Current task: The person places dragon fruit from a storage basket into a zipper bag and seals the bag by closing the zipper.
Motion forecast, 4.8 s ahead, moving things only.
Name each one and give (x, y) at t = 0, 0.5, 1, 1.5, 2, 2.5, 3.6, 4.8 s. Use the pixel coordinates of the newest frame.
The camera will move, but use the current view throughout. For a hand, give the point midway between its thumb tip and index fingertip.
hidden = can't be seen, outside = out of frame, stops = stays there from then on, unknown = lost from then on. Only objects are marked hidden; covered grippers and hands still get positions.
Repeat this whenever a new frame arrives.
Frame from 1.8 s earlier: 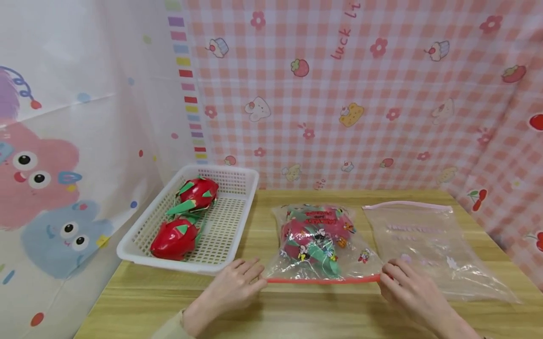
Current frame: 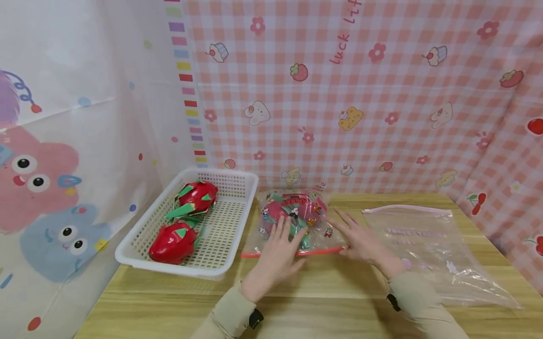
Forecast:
clear bag with pink zipper: (431, 251) (422, 252) (423, 252) (422, 259) (428, 248) (437, 226) (423, 202) (406, 233)
left hand: (304, 239) (365, 236) (374, 248) (378, 261) (376, 249) (372, 232) (352, 193) (370, 209)
right hand: (327, 232) (412, 218) (453, 236) (449, 241) (461, 228) (475, 209) (461, 204) (401, 195)

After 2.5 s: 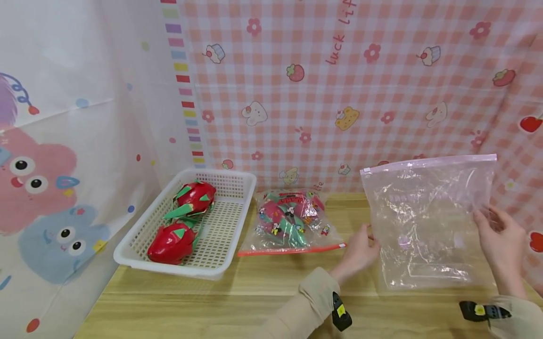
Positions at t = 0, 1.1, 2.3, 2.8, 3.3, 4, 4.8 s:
clear bag with pink zipper: (433, 223) (418, 199) (402, 230) (383, 220) (365, 222) (365, 219) (360, 219)
left hand: (369, 230) (349, 192) (366, 207) (357, 210) (340, 214) (335, 214) (249, 205)
right hand: (470, 206) (455, 201) (397, 193) (378, 205) (371, 200) (377, 188) (373, 188)

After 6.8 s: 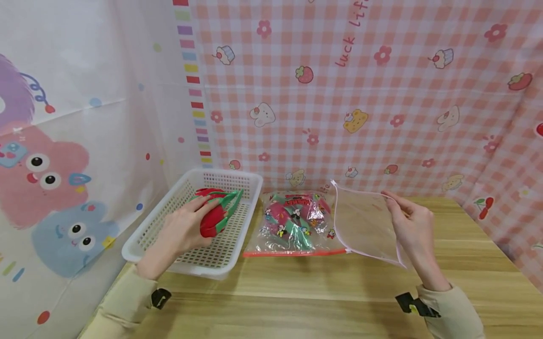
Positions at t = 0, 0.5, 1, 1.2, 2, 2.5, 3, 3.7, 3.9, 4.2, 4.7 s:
clear bag with pink zipper: (367, 224) (367, 225) (366, 224) (367, 224) (368, 233) (369, 235) (377, 241) (396, 249) (398, 248) (396, 245) (391, 238)
red toy dragon fruit: (212, 218) (248, 214) (279, 218) (291, 221) (329, 223) (329, 224) (340, 224) (355, 240) (354, 237) (355, 239) (356, 235)
left hand: (217, 217) (254, 218) (288, 224) (297, 230) (337, 234) (338, 235) (346, 239) (352, 260) (353, 257) (354, 253) (359, 251)
right hand: (378, 192) (378, 192) (378, 192) (378, 192) (372, 195) (368, 195) (363, 198) (361, 196) (361, 197) (356, 199) (357, 201)

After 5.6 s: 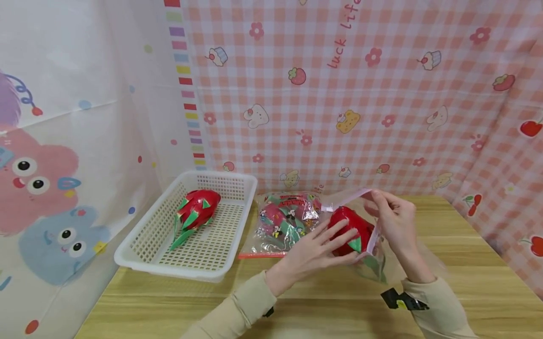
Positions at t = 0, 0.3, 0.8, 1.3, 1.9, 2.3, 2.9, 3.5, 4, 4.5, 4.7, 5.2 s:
clear bag with pink zipper: (373, 239) (372, 236) (366, 241) (363, 245) (365, 232) (361, 233) stops
red toy dragon fruit: (351, 234) (356, 234) (354, 229) (353, 236) (365, 243) (353, 243) (361, 240) stops
left hand: (342, 240) (320, 238) (326, 231) (328, 227) (325, 203) (325, 198) (318, 195) (321, 196) (279, 179) (222, 180) (216, 193) (215, 202)
right hand: (362, 189) (369, 187) (380, 188) (378, 191) (392, 176) (389, 178) (387, 176) (379, 180) stops

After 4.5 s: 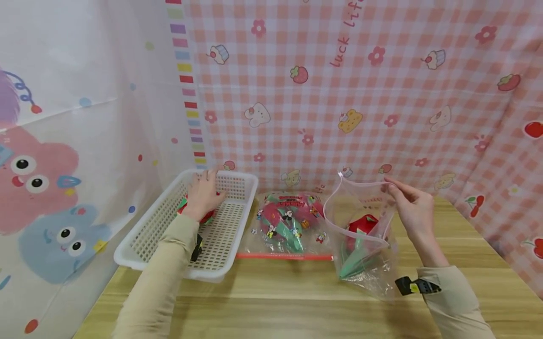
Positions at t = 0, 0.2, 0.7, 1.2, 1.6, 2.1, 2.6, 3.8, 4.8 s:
clear bag with pink zipper: (361, 237) (363, 237) (363, 237) (363, 237) (363, 237) (362, 237) (363, 237) (363, 238) (364, 250)
red toy dragon fruit: (362, 240) (363, 240) (363, 239) (363, 239) (363, 239) (362, 240) (363, 239) (362, 240) (356, 258)
red toy dragon fruit: (198, 208) (201, 205) (202, 205) (202, 205) (205, 200) (216, 189) (240, 178) (322, 183) (349, 215)
left hand: (223, 179) (216, 192) (215, 202) (216, 201) (216, 197) (225, 188) (246, 180) (324, 198) (353, 223)
right hand: (380, 181) (381, 182) (382, 181) (381, 182) (381, 182) (382, 182) (381, 181) (378, 182) (368, 185)

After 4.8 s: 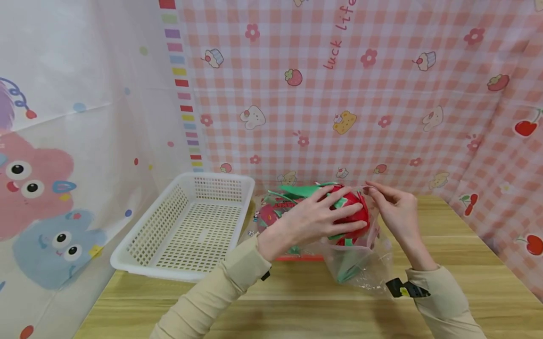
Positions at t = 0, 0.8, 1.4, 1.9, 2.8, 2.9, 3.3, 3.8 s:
clear bag with pink zipper: (360, 250) (360, 254) (364, 254) (360, 241) (358, 245) (360, 239) (358, 244) (363, 226)
red toy dragon fruit: (352, 258) hidden hidden (355, 272) (346, 270) (348, 269) (346, 282) (354, 263)
red toy dragon fruit: (342, 215) (353, 234) (359, 243) (346, 237) (350, 234) (354, 231) (352, 245) (355, 225)
left hand: (348, 222) (353, 248) (356, 251) (327, 211) (322, 218) (325, 212) (325, 209) (326, 198)
right hand: (362, 185) (355, 188) (356, 187) (362, 183) (372, 191) (375, 183) (367, 193) (377, 173)

